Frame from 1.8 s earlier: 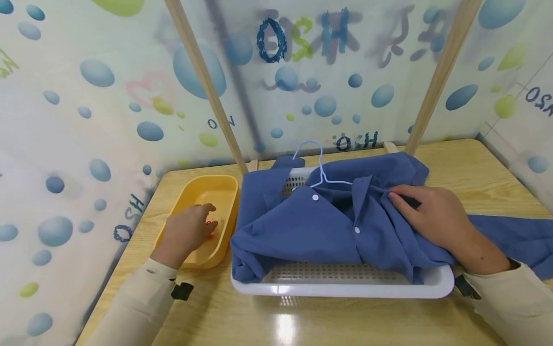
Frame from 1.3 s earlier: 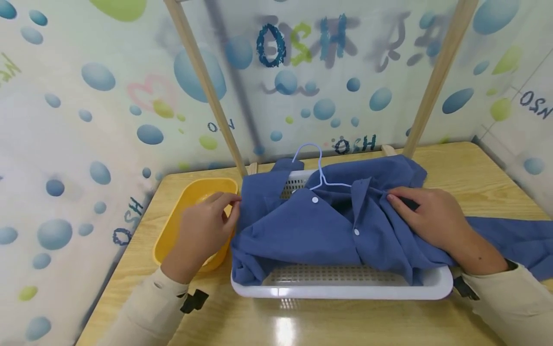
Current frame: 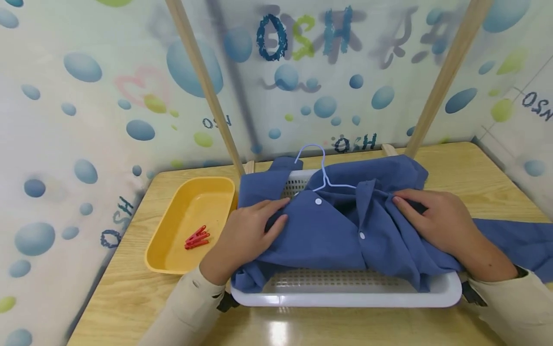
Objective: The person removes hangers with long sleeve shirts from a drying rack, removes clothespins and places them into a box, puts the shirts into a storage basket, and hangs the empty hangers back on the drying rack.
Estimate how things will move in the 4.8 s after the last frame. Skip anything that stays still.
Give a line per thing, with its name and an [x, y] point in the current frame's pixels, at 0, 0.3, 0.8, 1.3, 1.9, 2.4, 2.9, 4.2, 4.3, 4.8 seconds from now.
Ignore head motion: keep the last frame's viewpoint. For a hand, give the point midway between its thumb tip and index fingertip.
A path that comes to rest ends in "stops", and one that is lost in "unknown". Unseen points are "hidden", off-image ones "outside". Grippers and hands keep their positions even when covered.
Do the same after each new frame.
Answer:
left hand: [284, 209] [283, 212] [280, 214] [275, 214] [269, 218] [265, 223] [267, 220] [266, 218] [265, 217] [269, 212]
right hand: [390, 199] [391, 199] [390, 200] [390, 199] [390, 200] [391, 200] [391, 199] [391, 200] [392, 199] [401, 191]

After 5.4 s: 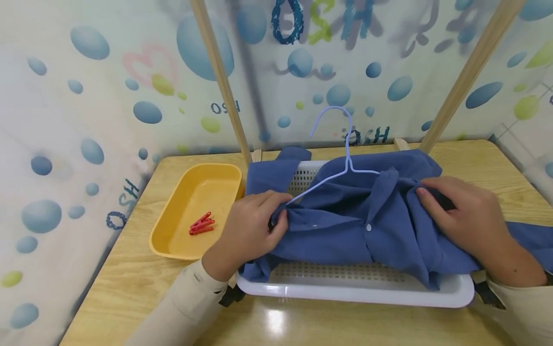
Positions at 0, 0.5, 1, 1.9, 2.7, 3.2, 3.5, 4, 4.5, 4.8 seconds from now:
light blue wire hanger: [349, 169] [351, 171] [352, 170] [355, 170] [359, 169] [362, 166] [363, 165] [366, 161] stops
blue long sleeve shirt: [355, 223] [355, 224] [352, 223] [352, 221] [353, 219] [353, 216] [354, 216] [354, 212] stops
left hand: [285, 206] [286, 206] [279, 206] [269, 210] [262, 216] [259, 212] [258, 210] [252, 206] stops
right hand: [415, 187] [414, 190] [415, 190] [419, 188] [424, 185] [425, 182] [426, 181] stops

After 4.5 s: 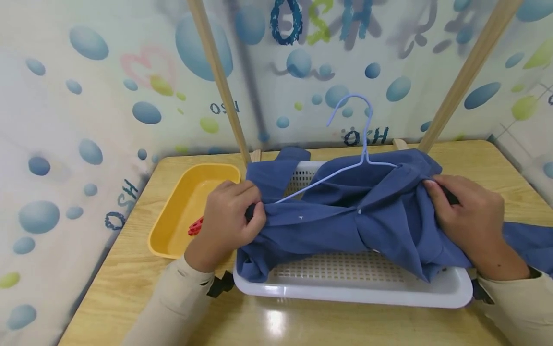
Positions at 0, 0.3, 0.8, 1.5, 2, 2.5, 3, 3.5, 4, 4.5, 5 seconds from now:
light blue wire hanger: [365, 161] [368, 160] [374, 157] [381, 167] [386, 160] [389, 158] [391, 156] [393, 155] [391, 155] [387, 159] [386, 160]
right hand: [425, 181] [427, 180] [432, 181] [426, 187] [433, 183] [434, 181] [434, 181] [436, 180] [433, 182] stops

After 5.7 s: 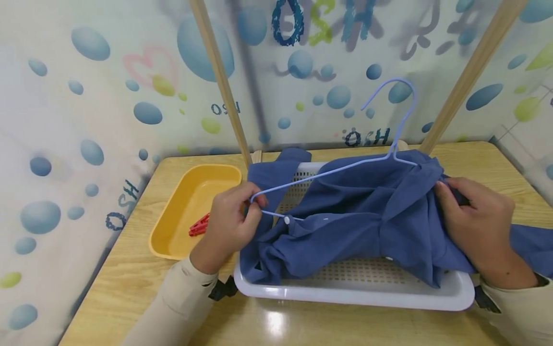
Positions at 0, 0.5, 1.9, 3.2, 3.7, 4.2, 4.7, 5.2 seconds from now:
light blue wire hanger: [392, 157] [385, 162] [364, 158] [346, 154] [336, 156] [326, 152] [317, 150] [306, 148]
left hand: [254, 203] [266, 208] [254, 199] [235, 187] [227, 190] [216, 185] [207, 180] [192, 176]
right hand: [436, 184] [431, 186] [412, 193] [405, 197] [402, 200] [400, 206] [401, 209] [402, 212]

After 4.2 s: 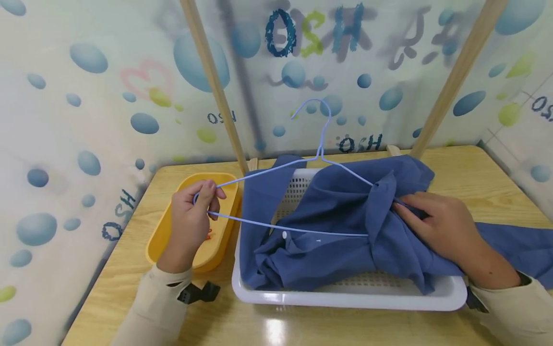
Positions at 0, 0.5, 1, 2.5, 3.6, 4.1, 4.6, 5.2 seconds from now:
light blue wire hanger: [320, 158] [311, 156] [300, 154] [289, 138] [314, 140] [331, 141] [341, 138] [355, 123]
left hand: [213, 191] [204, 187] [190, 183] [178, 181] [200, 189] [218, 197] [224, 196] [236, 198]
right hand: [392, 208] [394, 212] [394, 215] [401, 202] [425, 196] [441, 188] [454, 184] [463, 177]

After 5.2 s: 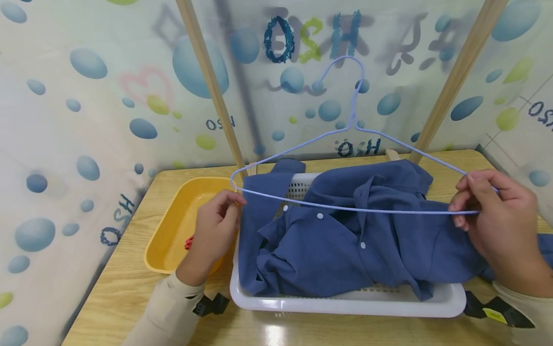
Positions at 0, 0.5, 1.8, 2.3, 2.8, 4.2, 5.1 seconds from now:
light blue wire hanger: [353, 128] [363, 116] [435, 30] [434, 41] [432, 53] [426, 60] [416, 64]
left hand: [234, 202] [246, 206] [248, 210] [262, 216] [286, 206] [267, 169] [289, 242]
right hand: [461, 182] [467, 176] [544, 122] [536, 138] [538, 152] [532, 153] [525, 154]

